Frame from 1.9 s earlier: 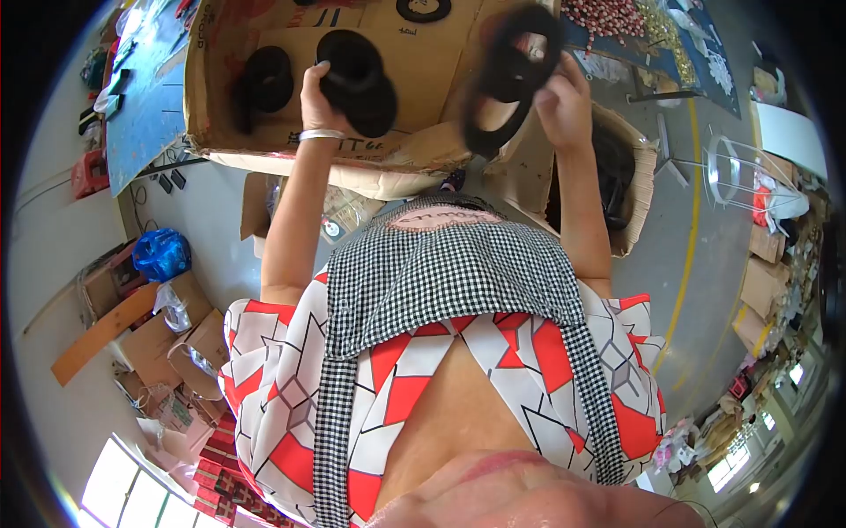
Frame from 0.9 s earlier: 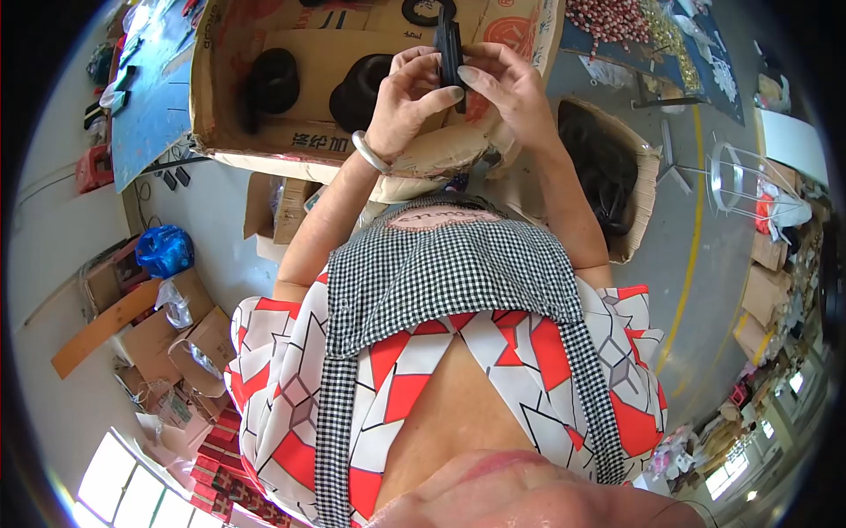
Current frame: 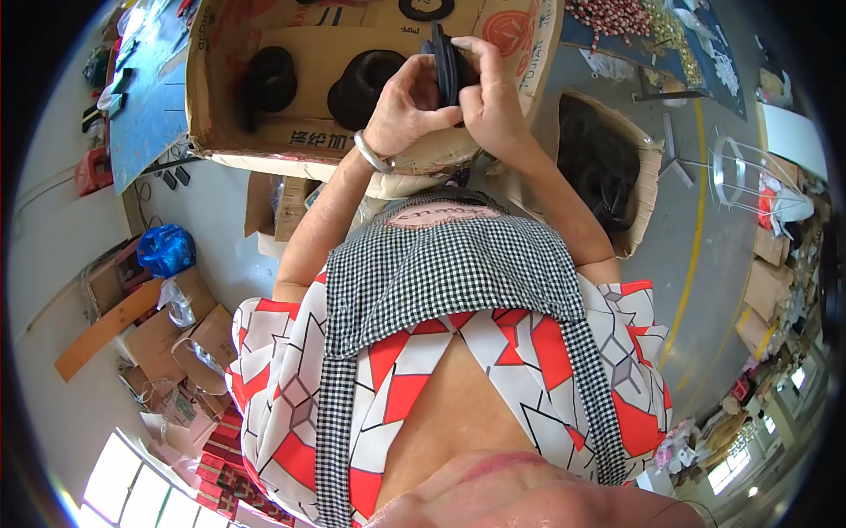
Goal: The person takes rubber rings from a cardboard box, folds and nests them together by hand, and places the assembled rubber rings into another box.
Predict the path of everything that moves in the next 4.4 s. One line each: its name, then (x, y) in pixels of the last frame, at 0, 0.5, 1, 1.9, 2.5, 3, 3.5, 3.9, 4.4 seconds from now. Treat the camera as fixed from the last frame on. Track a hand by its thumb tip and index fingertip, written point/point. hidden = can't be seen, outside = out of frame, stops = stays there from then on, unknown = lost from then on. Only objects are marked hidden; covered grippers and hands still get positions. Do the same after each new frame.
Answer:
bunch of black rubber rings: (444, 66) (458, 79) (428, 52) (446, 48) (452, 58) (588, 47) (469, 55) (539, 70) (652, 212)
left hand: (461, 108)/(449, 68) (422, 99)/(426, 65) (457, 96)/(420, 53) (445, 84)/(436, 61) (450, 87)/(445, 58) (338, 56)/(345, 42) (446, 97)/(438, 51) (387, 46)/(400, 55) (623, 137)/(618, 140)
right hand: (464, 84)/(463, 37) (495, 76)/(488, 60) (439, 74)/(456, 24) (457, 56)/(479, 24) (456, 70)/(450, 44) (602, 53)/(605, 39) (505, 45)/(496, 36) (583, 65)/(578, 74) (664, 204)/(668, 201)

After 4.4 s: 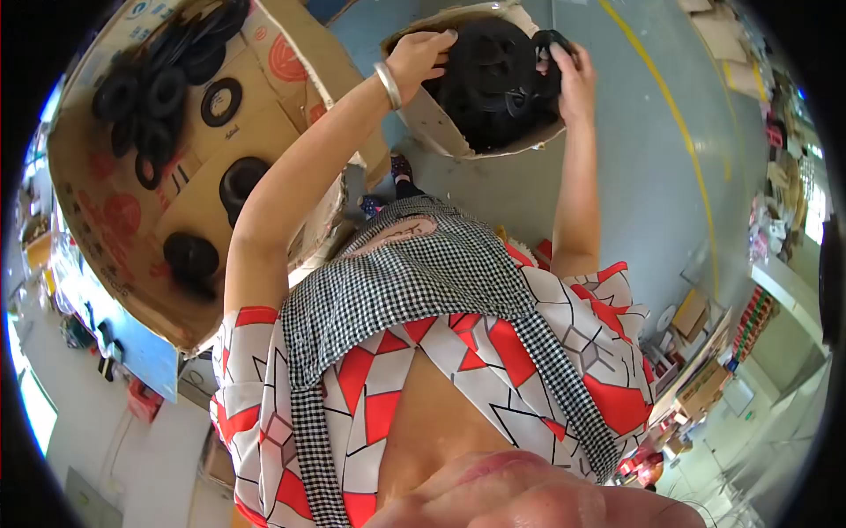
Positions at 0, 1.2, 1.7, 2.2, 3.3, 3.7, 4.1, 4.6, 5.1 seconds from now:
stack of black rubber rings: (243, 187) (262, 159) (263, 150) (239, 145) (250, 133) (216, 155) (242, 145) (221, 149) (243, 138)
left hand: (444, 34)/(449, 37) (259, 156)/(226, 148) (280, 170)/(237, 150) (270, 153)/(219, 140) (253, 153)/(226, 132) (239, 165)/(197, 160) (251, 171)/(209, 146) (257, 166)/(195, 153) (236, 180)/(188, 159)
right hand: (552, 46)/(555, 39) (294, 127)/(286, 108) (276, 133)/(250, 111) (259, 109)/(251, 69) (259, 107)/(242, 91) (276, 66)/(272, 41) (236, 139)/(226, 107) (238, 149)/(224, 107) (257, 121)/(246, 90)

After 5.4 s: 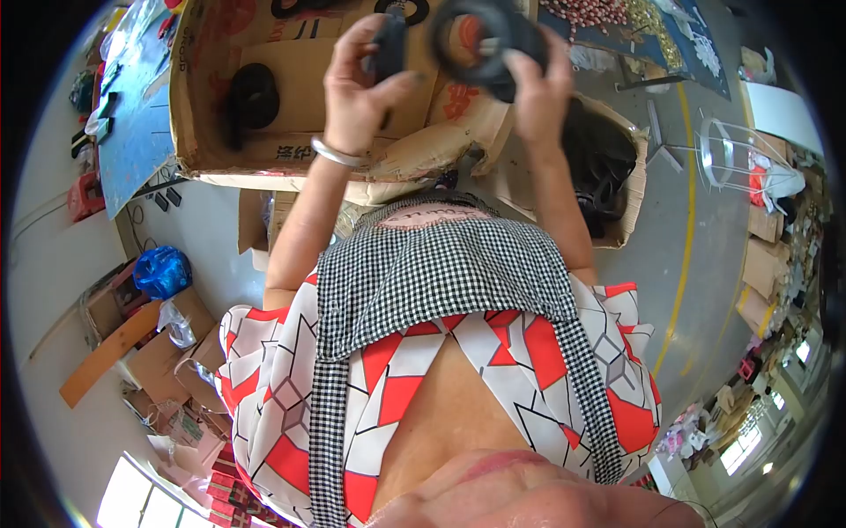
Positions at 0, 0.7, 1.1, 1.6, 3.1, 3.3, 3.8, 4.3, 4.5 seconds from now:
stack of black rubber rings: (486, 46) (537, 53) (454, 62) (542, 53) (698, 200) (683, 212) (611, 206) (586, 189) (586, 189)
stack of black rubber rings: (252, 96) (252, 96) (252, 96) (252, 96) (252, 96) (252, 96) (252, 96) (230, 104) (235, 99)
left hand: (412, 76)/(379, 22) (366, 59)/(337, 9) (454, 102)/(424, 11) (334, 42)/(325, 15) (519, 51)/(538, 45) (566, 123)/(567, 115) (406, 23)/(416, 15) (221, 104)/(199, 109) (238, 94)/(210, 98)
right hand: (512, 55)/(528, 29) (557, 59)/(568, 40) (450, 67)/(475, 28) (544, 61)/(576, 37) (657, 192)/(664, 183) (628, 201)/(635, 198) (599, 201)/(618, 227) (595, 193)/(603, 202) (611, 205)/(617, 210)

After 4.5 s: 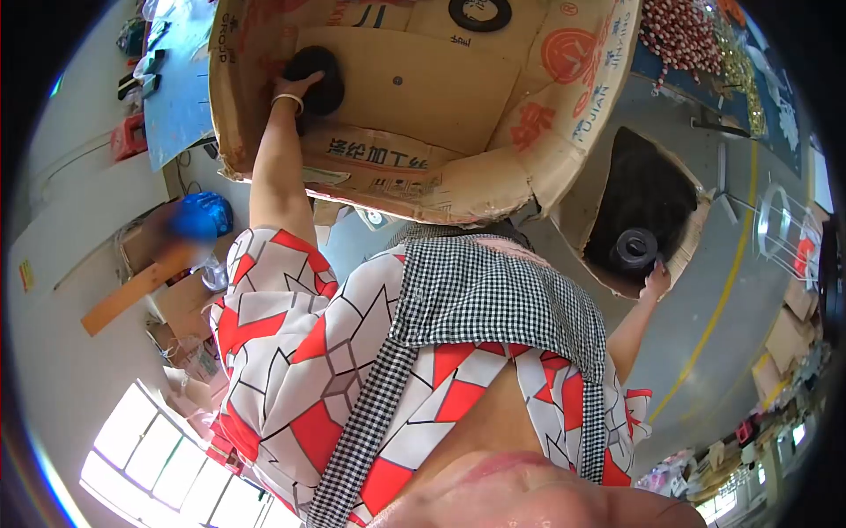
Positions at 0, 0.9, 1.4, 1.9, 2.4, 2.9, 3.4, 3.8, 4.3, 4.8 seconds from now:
stack of black rubber rings: (315, 81) (532, 75) (458, 82) (548, 114) (560, 107) (570, 118) (588, 128) (581, 130) stops
left hand: (319, 76)/(288, 73) (528, 102)/(513, 59) (470, 68)/(448, 35) (541, 141)/(525, 57) (538, 125)/(522, 52) (554, 134)/(533, 57) (558, 118)/(539, 40) (557, 136)/(550, 53) (557, 135)/(548, 57) (539, 122)/(535, 66)
right hand: (657, 257)/(661, 262) (547, 78)/(540, 77) (636, 98)/(627, 91) (539, 111)/(538, 97) (585, 103)/(584, 79) (566, 106)/(569, 81) (579, 110)/(586, 88) (561, 119)/(567, 86) (574, 113)/(570, 88) (572, 114)/(570, 96)

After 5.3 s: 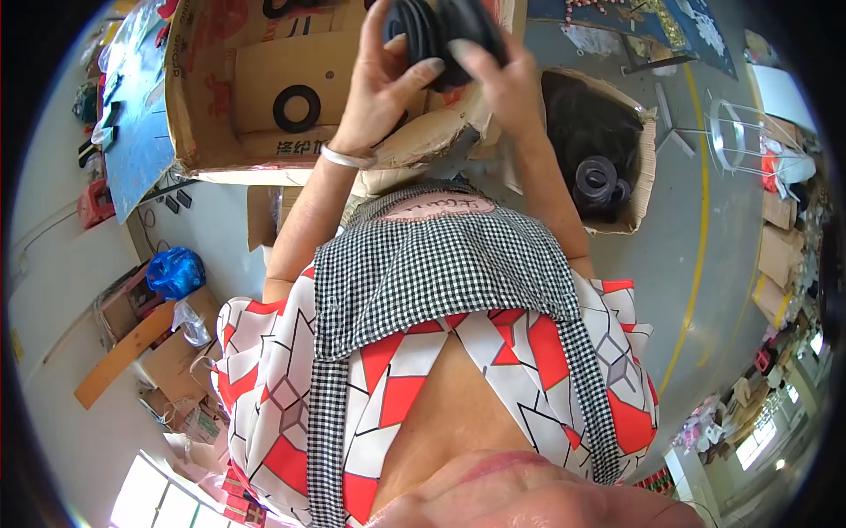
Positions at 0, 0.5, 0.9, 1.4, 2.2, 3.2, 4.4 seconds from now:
stack of black rubber rings: (443, 40) (501, 44) (481, 51) (600, 136) (573, 181) (603, 156) (598, 184)
left hand: (436, 57)/outside (354, 35)/outside (466, 84)/(446, 12) (510, 52)/(531, 31) (342, 29)/(352, 18) (301, 109)/(285, 86) (525, 57)/(525, 19)
right hand: (470, 46)/(467, 28) (539, 39)/(519, 30) (459, 58)/(472, 29) (623, 132)/(620, 114) (546, 178)/(579, 165) (590, 147)/(599, 138) (611, 175)/(609, 172)

